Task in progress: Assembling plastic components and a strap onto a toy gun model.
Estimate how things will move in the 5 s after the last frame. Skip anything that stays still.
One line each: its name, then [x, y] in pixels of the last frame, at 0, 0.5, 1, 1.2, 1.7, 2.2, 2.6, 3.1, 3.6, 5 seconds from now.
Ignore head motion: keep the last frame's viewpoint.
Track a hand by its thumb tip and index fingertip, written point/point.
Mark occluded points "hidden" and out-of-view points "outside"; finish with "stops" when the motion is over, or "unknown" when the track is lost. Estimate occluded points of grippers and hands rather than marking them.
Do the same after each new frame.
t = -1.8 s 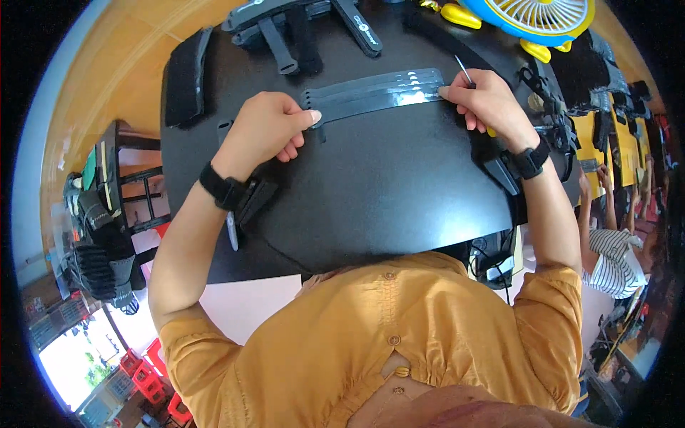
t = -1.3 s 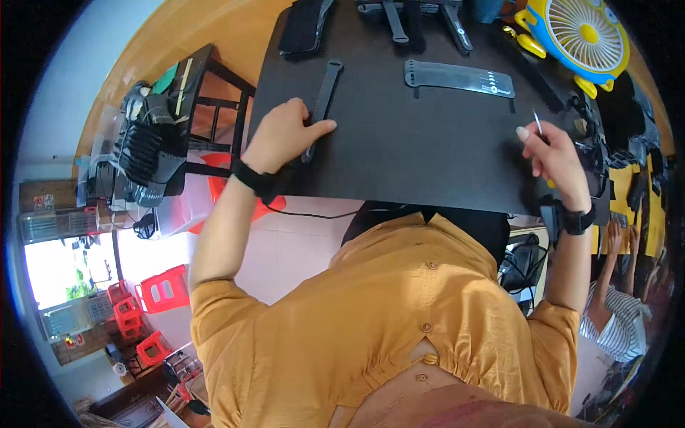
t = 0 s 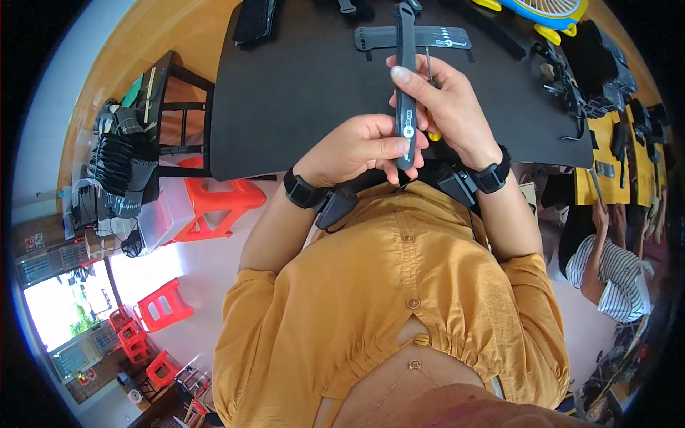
stack of black hook-and-loop straps: [406, 91] [335, 71] [336, 73] [333, 75] [334, 71] [349, 76] [336, 90] [335, 95] [347, 68] [299, 77]
small screwdriver with yellow and black handle: [431, 91] [391, 125] [387, 120] [386, 119] [384, 114] [380, 117] [377, 121] [400, 123] [407, 110] [486, 91]
left hand: [405, 136]/[421, 137] [347, 91]/[369, 85] [347, 92]/[370, 87] [348, 93]/[368, 86] [351, 89]/[371, 87] [372, 111]/[363, 132] [350, 119]/[353, 146] [353, 131]/[353, 159] [367, 125]/[367, 109] [401, 115]/[397, 115]
right hand: [402, 72]/[397, 72] [397, 131]/[392, 127] [393, 129]/[387, 123] [390, 127]/[386, 121] [394, 122]/[369, 94] [390, 123]/[368, 105] [382, 129]/[362, 111] [364, 119]/[361, 110] [373, 104]/[369, 98] [455, 86]/[449, 87]

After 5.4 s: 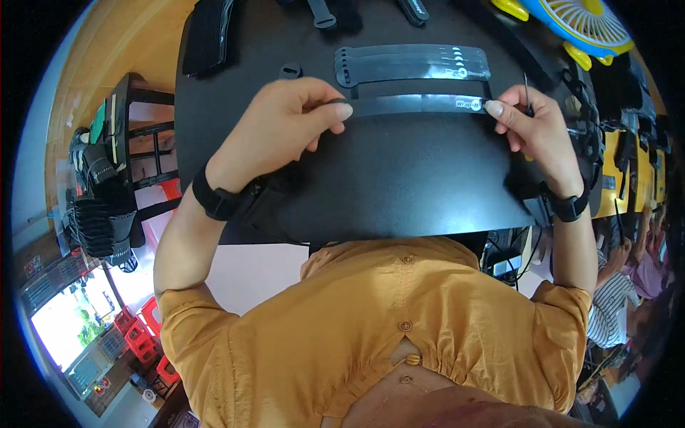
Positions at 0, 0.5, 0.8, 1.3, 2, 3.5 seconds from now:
stack of black hook-and-loop straps: [289, 74] hidden hidden hidden [278, 131] [315, 138]
black hook-and-loop strap with white logo: [415, 103] [418, 83] [417, 83] [416, 83] [414, 77] [414, 77]
small screwdriver with yellow and black handle: [529, 112] [526, 89] [522, 89] [518, 86] hidden [379, 196]
left hand: [348, 112]/[343, 115] [351, 90]/[336, 95] [347, 93]/[331, 97] [344, 93]/[328, 97] [278, 147]/[270, 137] [327, 158]/[355, 138]
right hand: [491, 104]/[493, 109] [491, 86]/[497, 93] [490, 85]/[496, 93] [486, 84]/[493, 91] [431, 180]/[427, 169] [386, 205]/[379, 193]

